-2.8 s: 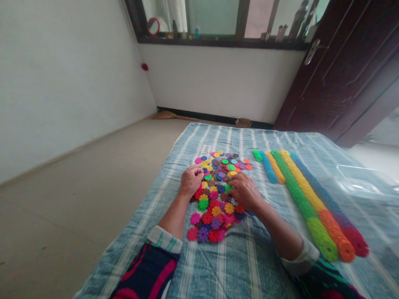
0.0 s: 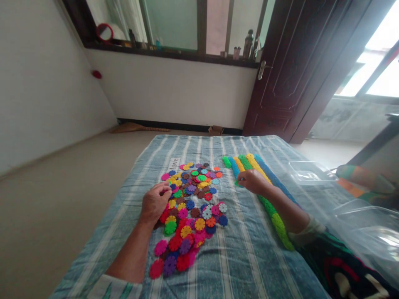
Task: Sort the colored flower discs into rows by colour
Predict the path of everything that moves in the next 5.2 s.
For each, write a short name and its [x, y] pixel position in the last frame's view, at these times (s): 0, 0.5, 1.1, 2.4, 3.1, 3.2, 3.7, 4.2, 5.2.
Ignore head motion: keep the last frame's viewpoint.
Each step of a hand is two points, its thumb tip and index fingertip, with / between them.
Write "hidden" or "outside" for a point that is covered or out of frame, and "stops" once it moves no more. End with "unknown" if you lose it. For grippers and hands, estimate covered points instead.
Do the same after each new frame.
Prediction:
green flower disc: [237, 183] [228, 165] [228, 166] stops
right hand: [239, 182]/[237, 183] [232, 166]/[229, 166] [231, 167]/[230, 163] [182, 222]/[180, 225] [181, 217]/[181, 219] [185, 205]/[185, 208] [182, 196]/[183, 197] [177, 200]/[183, 194] [177, 200]/[181, 197]

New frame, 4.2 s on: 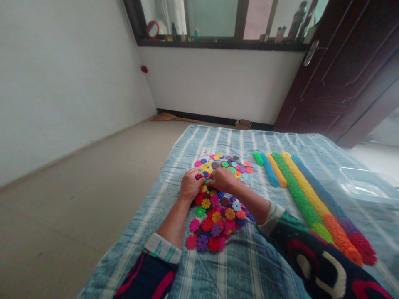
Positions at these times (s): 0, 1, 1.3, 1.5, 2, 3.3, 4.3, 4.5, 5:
green flower disc: [209, 181] [211, 182] [211, 181] [211, 181] [211, 180] [235, 162] [259, 159] stops
right hand: [207, 184]/[212, 180] [208, 183]/[211, 182] [208, 183]/[211, 180] [208, 183]/[212, 181] [210, 184]/[214, 181] [238, 166]/[238, 165] [264, 161]/[260, 157] [261, 162]/[255, 158] [251, 165]/[247, 162]

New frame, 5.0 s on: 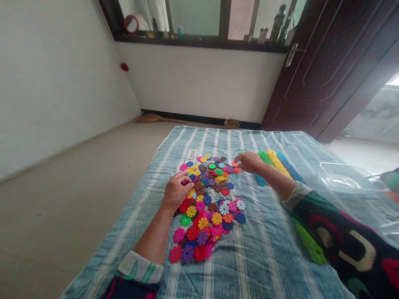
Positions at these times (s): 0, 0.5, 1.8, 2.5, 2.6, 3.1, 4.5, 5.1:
green flower disc: [219, 172] [219, 172] [240, 159] [246, 160] [247, 160] hidden hidden hidden
green flower disc: hidden hidden [216, 173] [216, 173] [216, 173] [216, 173] [231, 161] [248, 162]
right hand: [238, 166]/[235, 163] [223, 173]/[217, 169] [243, 158]/[242, 161] [252, 163]/[250, 162] [252, 163]/[249, 160] [241, 165]/[238, 162] [233, 160]/[232, 162] [249, 163]/[248, 162]

